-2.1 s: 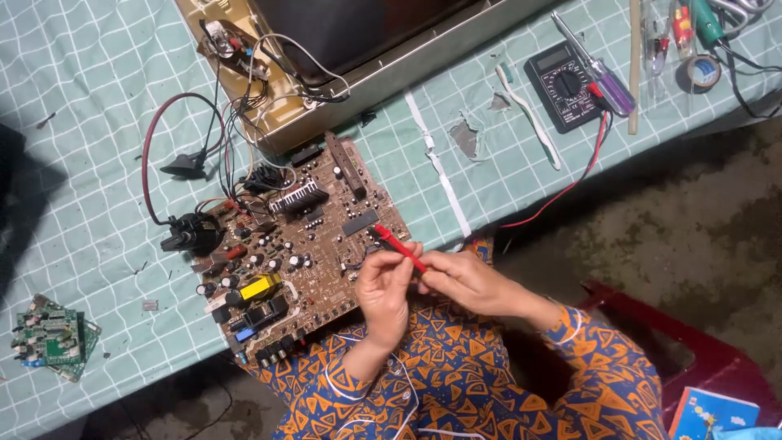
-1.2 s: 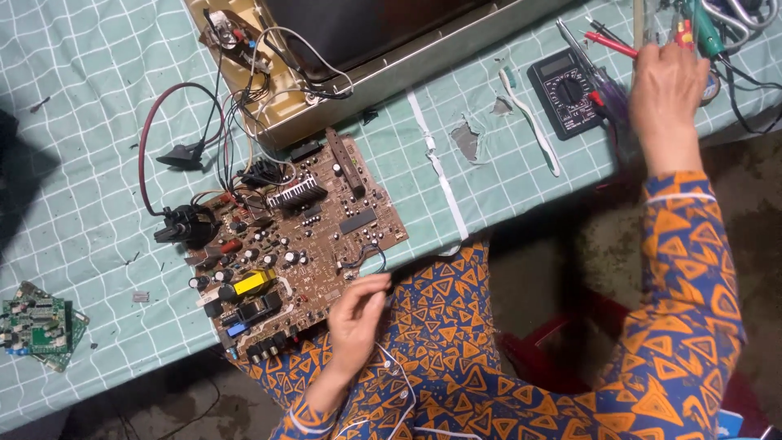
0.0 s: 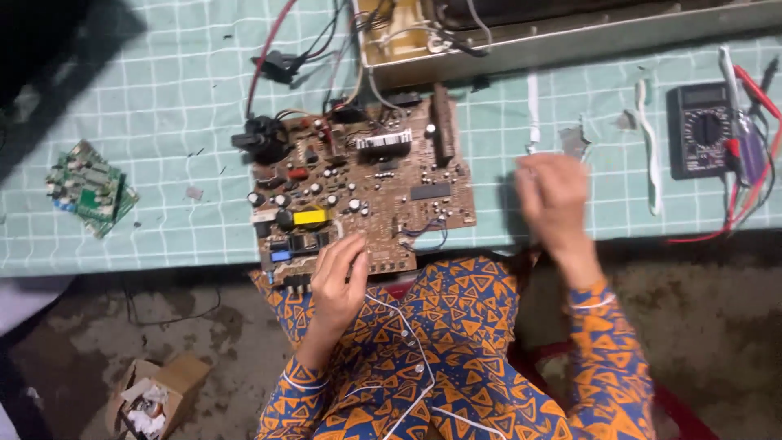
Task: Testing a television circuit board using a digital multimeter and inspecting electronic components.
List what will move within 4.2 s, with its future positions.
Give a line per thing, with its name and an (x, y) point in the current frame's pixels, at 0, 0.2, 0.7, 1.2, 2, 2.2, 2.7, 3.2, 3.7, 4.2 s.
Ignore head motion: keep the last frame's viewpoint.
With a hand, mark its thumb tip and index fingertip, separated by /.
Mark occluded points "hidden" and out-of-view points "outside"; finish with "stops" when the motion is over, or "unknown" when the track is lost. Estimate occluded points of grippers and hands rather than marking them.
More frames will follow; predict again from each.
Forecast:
left hand: (364, 253)/(365, 241) (352, 254)/(354, 242) (329, 255)/(328, 242) (345, 241)/(343, 229) (374, 241)/(371, 227) (367, 242)/(360, 227) (319, 172)/(313, 147) (328, 120)/(323, 96) (322, 124)/(328, 111) (323, 114)/(326, 99)
right hand: (523, 168)/(522, 165) (459, 182)/(457, 178) (607, 181)/(604, 177) outside (575, 178)/(576, 175) (453, 201)/(455, 193) (411, 154)/(411, 130) (373, 155)/(375, 147) (424, 101)/(435, 56) (408, 101)/(421, 53)

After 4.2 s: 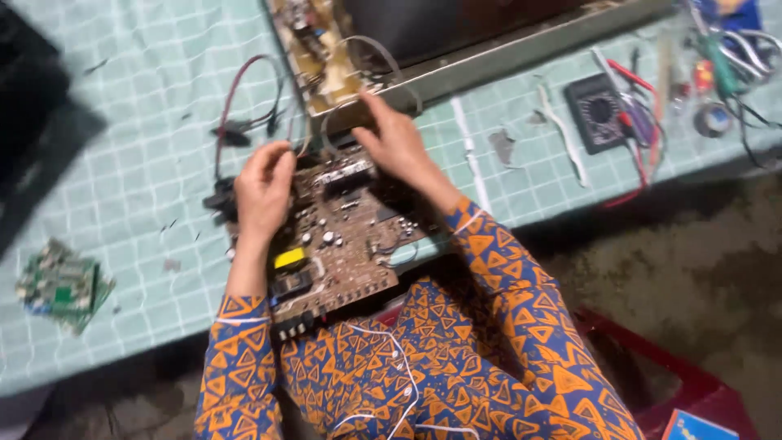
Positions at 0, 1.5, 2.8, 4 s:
roll of black electrical tape: (712, 120) (712, 120) (680, 105) (463, 170)
right hand: (359, 133)/(360, 92) (597, 95)/(593, 88) (701, 106)/(714, 104) (434, 112)/(432, 101)

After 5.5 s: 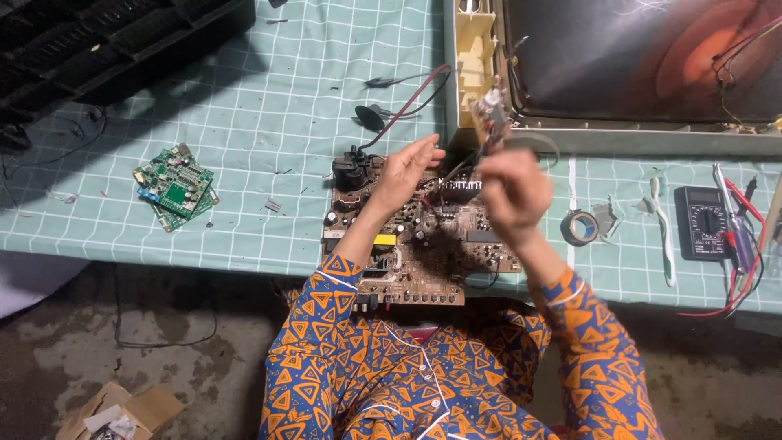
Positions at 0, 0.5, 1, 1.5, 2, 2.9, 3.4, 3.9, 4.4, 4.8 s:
small green circuit board with white socket and wires: (491, 116) (459, 147) (310, 165) (431, 252) (447, 242) (487, 200) (490, 225) (460, 182) (444, 229) (452, 218)
left hand: (429, 147)/(439, 137) (457, 175)/(454, 141) (369, 175)/(326, 148) (440, 253)/(442, 245) (448, 241)/(461, 232) (480, 239)/(482, 217) (496, 225)/(504, 196) (468, 185)/(471, 169) (447, 237)/(442, 211) (453, 223)/(454, 200)
right hand: (488, 172)/(482, 168) (428, 274)/(419, 269) (465, 262)/(467, 247) (479, 262)/(460, 239) (477, 257)/(461, 247) (510, 210)/(494, 220) (515, 214)/(487, 215) (501, 215)/(487, 189) (479, 238)/(463, 237) (485, 253)/(471, 242)

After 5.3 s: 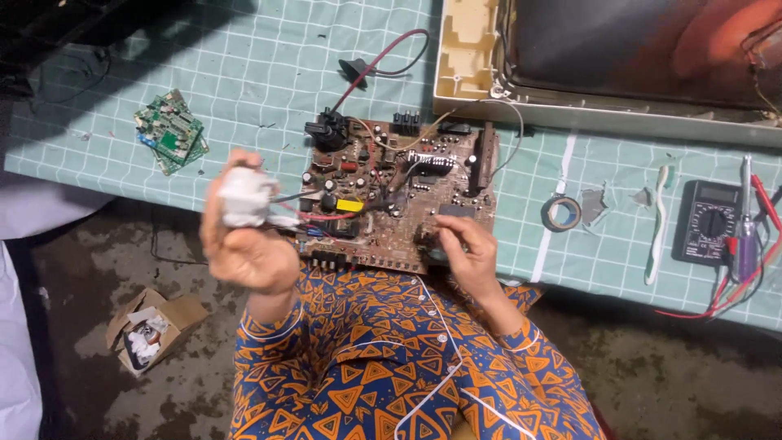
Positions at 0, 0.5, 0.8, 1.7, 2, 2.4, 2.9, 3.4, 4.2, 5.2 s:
small green circuit board with white socket and wires: (250, 205) (186, 176) (226, 194) (263, 212) (237, 211) (212, 210) (199, 193) (191, 186) (250, 211) (269, 244)
left hand: (228, 243)/(211, 181) (175, 204)/(163, 156) (228, 211)/(200, 180) (265, 225)/(240, 195) (249, 219)/(217, 194) (227, 217)/(186, 195) (207, 196)/(167, 184) (198, 185)/(162, 178) (258, 215)/(212, 185) (277, 258)/(239, 212)
right hand: (442, 229)/(435, 220) (431, 181)/(430, 163) (443, 177)/(439, 173) (391, 195)/(393, 186) (397, 205)/(406, 201) (392, 200)/(390, 189) (396, 193)/(391, 180) (410, 193)/(410, 189) (427, 198)/(416, 190) (386, 191)/(401, 194)

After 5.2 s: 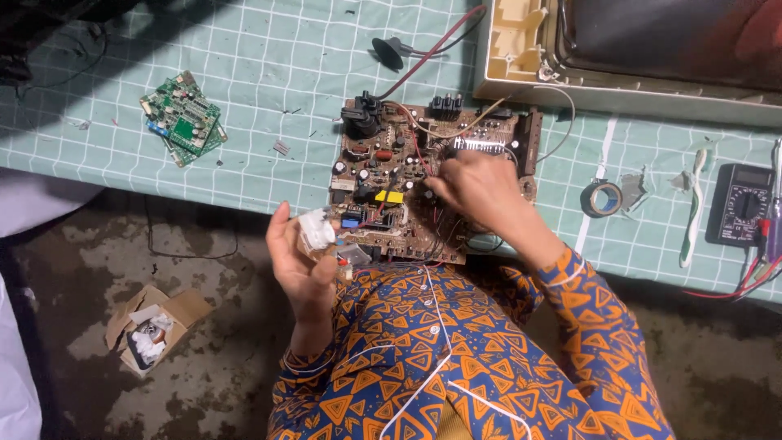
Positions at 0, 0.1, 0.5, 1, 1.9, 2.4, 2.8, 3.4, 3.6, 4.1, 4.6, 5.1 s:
small green circuit board with white socket and wires: (325, 240) (327, 246) (342, 254) (275, 251) (428, 237) (511, 233) (484, 211) (438, 197) (433, 189) (430, 195) (431, 196) (430, 208)
left hand: (338, 254)/(288, 206) (343, 259)/(290, 212) (353, 275)/(304, 223) (297, 265)/(243, 229) (455, 263)/(411, 207) (479, 252)/(470, 203) (460, 216)/(464, 192) (419, 179)/(433, 177) (415, 174)/(428, 168) (417, 177)/(417, 163) (403, 177)/(403, 160) (408, 192)/(406, 177)
right hand: (437, 180)/(449, 182) (435, 178)/(441, 181) (460, 118)/(448, 106) (507, 88)/(509, 91) (445, 275)/(432, 236) (533, 235)/(496, 216) (484, 194)/(461, 227) (470, 215)/(466, 203) (470, 218)/(463, 209) (451, 225)/(450, 213) (473, 225)/(470, 210) (525, 221)/(525, 209)

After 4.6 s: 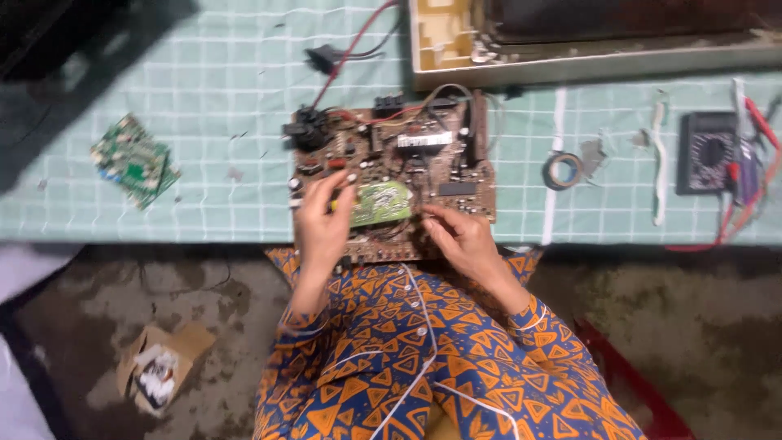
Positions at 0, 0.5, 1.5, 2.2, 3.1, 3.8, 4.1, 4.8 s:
red and black multimeter test probes: (762, 125) (762, 125) (762, 125) (762, 125) (761, 123) outside (780, 133) (702, 144)
small green circuit board with white socket and wires: (380, 203) (388, 213) (368, 189) (373, 197) stops
left hand: (348, 190)/(346, 173) (361, 202)/(355, 187) (336, 175)/(336, 166) (342, 191)/(337, 180) (317, 203)/(315, 196) (319, 205)/(318, 196) (322, 204)/(322, 197) (317, 210)/(316, 203)
right hand: (429, 224)/(423, 210) (481, 211)/(479, 200) (397, 220)/(393, 192) (570, 170)/(582, 163) (764, 166)/(778, 144) outside outside (680, 166)/(752, 140)

